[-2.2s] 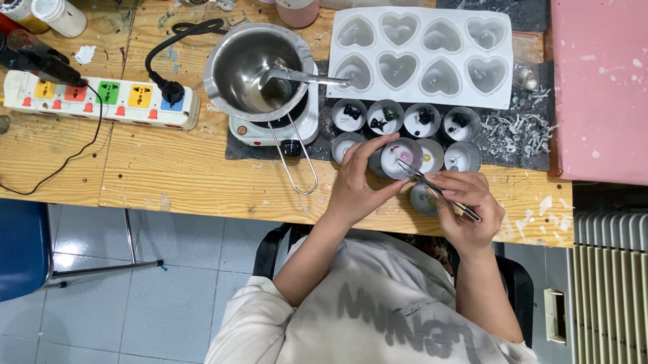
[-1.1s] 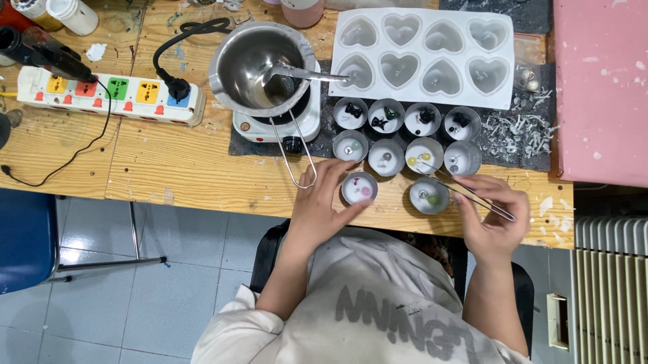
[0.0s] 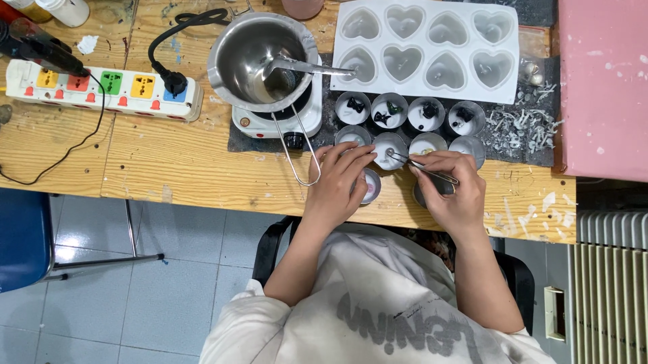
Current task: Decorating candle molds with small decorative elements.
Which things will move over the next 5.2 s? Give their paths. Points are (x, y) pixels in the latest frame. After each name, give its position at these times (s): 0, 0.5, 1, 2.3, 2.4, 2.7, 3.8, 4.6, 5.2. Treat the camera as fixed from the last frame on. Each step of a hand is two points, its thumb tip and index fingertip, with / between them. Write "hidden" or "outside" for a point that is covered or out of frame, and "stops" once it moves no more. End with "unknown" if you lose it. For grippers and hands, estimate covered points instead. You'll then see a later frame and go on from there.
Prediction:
metal tweezers: (423, 169) (493, 171) (466, 166) (477, 203) (477, 203) (481, 201) (525, 183) (507, 173) (407, 160)
left hand: (362, 176)/(371, 156) (393, 178)/(403, 156) (409, 180)/(414, 158) (439, 212)/(423, 171) (438, 209)/(422, 173) (436, 204)/(421, 176) (450, 190)/(450, 158) (451, 190)/(448, 161) (348, 173)/(337, 142)
right hand: (417, 171)/(432, 168) (484, 169)/(510, 173) (455, 170)/(477, 165) (471, 207)/(486, 205) (472, 207)/(489, 205) (474, 204)/(492, 203) (515, 181)/(544, 183) (493, 175)/(520, 174) (397, 162)/(414, 156)

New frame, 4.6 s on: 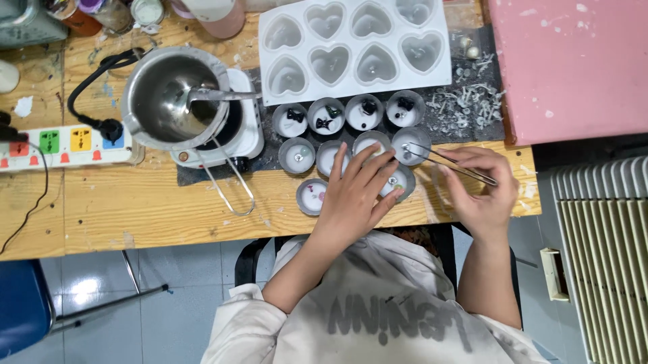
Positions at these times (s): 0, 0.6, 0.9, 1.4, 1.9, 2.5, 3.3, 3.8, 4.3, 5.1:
metal tweezers: (452, 165) (345, 171) (337, 163) (303, 132) (305, 127) (321, 124) (350, 113) (349, 117) (396, 113) (404, 115)
left hand: (398, 191)/(391, 162) (294, 191)/(278, 162) (295, 188)/(280, 161) (304, 169)/(284, 140) (304, 168)/(282, 140) (305, 168)/(282, 140) (311, 166)/(292, 137) (328, 162)/(314, 138) (346, 165)/(335, 137) (362, 162)/(348, 135)
right hand: (440, 168)/(463, 164) (337, 174)/(349, 167) (320, 170)/(329, 160) (297, 137)/(300, 131) (302, 130)/(307, 127) (309, 126)/(317, 121) (341, 113)/(358, 107) (342, 120)/(357, 113) (386, 113)/(405, 110) (392, 115)/(410, 110)

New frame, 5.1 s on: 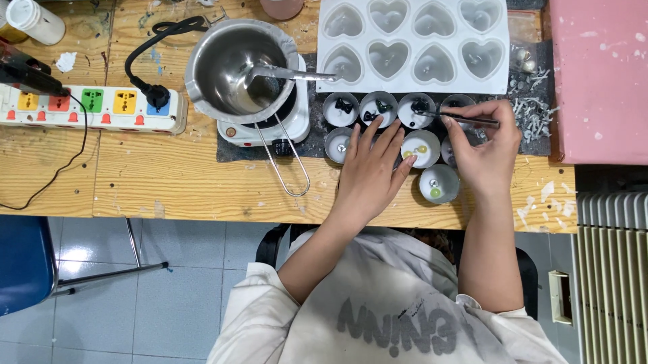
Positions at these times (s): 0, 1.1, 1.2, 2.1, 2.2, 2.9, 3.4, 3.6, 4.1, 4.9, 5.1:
metal tweezers: (462, 118) (502, 129) (501, 129) (514, 132) (503, 134) (503, 124) (526, 69) (510, 59) (513, 55) (510, 58) (520, 55)
left hand: (413, 161)/(400, 132) (445, 164)/(435, 128) (452, 164)/(439, 127) (457, 164)/(442, 128) (456, 163)/(441, 130) (456, 162)/(439, 131) (464, 152)/(447, 117) (470, 142)/(447, 107) (475, 130)/(448, 97) stops
right hand: (448, 117)/(470, 114) (492, 129)/(515, 132) (491, 129)/(514, 130) (499, 130)/(527, 133) (495, 133)/(522, 133) (491, 122)/(517, 124) (523, 72)/(552, 69) (502, 63)/(526, 58) (503, 57)/(525, 53) (500, 59)/(526, 56) (509, 58)/(534, 56)

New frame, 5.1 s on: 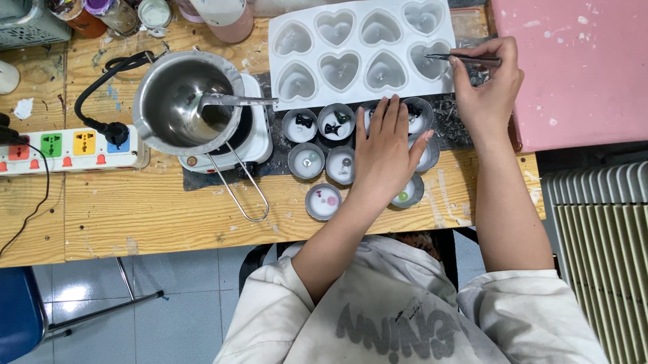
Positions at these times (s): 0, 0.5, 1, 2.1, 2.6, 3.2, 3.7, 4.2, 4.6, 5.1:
metal tweezers: (464, 59) (476, 61) (462, 63) (542, 117) (528, 130) (524, 113) (484, 130) (505, 116) (513, 118) (506, 129)
left hand: (429, 135)/(400, 106) (430, 136)/(401, 106) (430, 137)/(402, 107) (423, 137)/(403, 108) (424, 137)/(404, 108) (417, 139)/(412, 108) (436, 151)/(436, 128) (439, 152)/(437, 131) (450, 135)/(444, 100) (450, 135)/(452, 123)
right hand: (455, 62)/(476, 58) (469, 61)/(491, 60) (454, 68)/(476, 61) (522, 114)/(553, 115) (506, 125)/(531, 131) (507, 108)/(539, 104) (475, 129)/(489, 126) (489, 117)/(512, 117) (510, 118)/(536, 117) (508, 130)/(530, 131)

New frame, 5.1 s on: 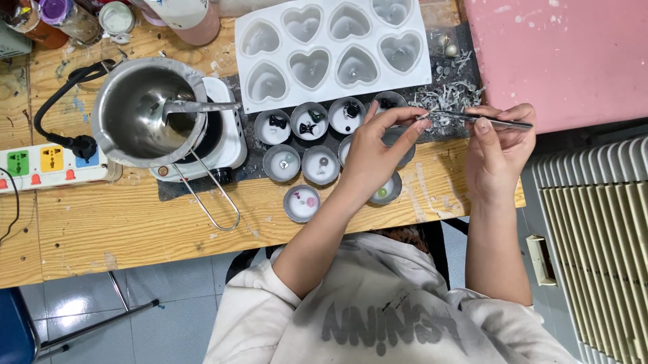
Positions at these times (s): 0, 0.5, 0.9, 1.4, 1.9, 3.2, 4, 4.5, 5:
metal tweezers: (480, 119) (482, 119) (480, 119) (481, 121) (481, 46) (437, 53) (437, 55) (441, 52) (439, 59)
left hand: (424, 129)/(424, 116) (422, 130)/(421, 119) (420, 131)/(421, 118) (417, 128)/(419, 118) (420, 131)/(401, 96) (419, 129)/(392, 97) stops
right hand: (481, 121)/(503, 120) (479, 122)/(507, 119) (478, 122)/(506, 119) (478, 121)/(508, 121) (476, 46)/(514, 39) (433, 58)/(453, 55) (432, 60)/(451, 61) (435, 59)/(459, 53) (437, 63)/(463, 62)

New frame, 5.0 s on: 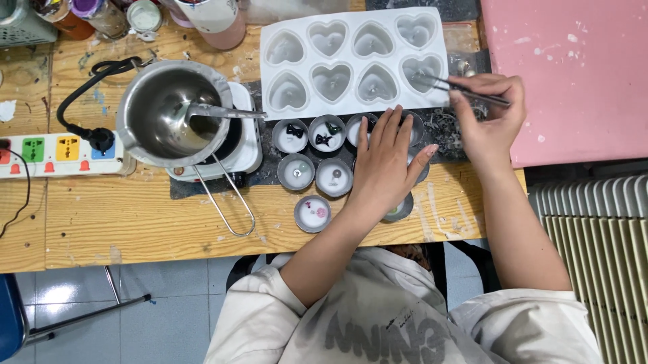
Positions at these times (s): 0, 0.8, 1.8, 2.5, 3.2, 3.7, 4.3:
metal tweezers: (463, 90) (403, 91) (410, 82) (510, 103) (447, 198) stops
candle cup with green bead: (399, 205) (399, 205) (399, 205) (399, 205) (399, 205) (398, 209) (397, 219)
left hand: (433, 152)/(406, 117) (432, 152)/(401, 117) (434, 152)/(400, 117) (432, 151)/(405, 119) (333, 234)/(325, 206) (333, 235)/(306, 200) (331, 222)/(299, 192)
right hand: (456, 90)/(483, 92) (402, 95)/(420, 88) (407, 83)/(426, 79) (483, 93)/(505, 91) (446, 195)/(445, 177) (382, 224)/(418, 195) (372, 217)/(393, 189)

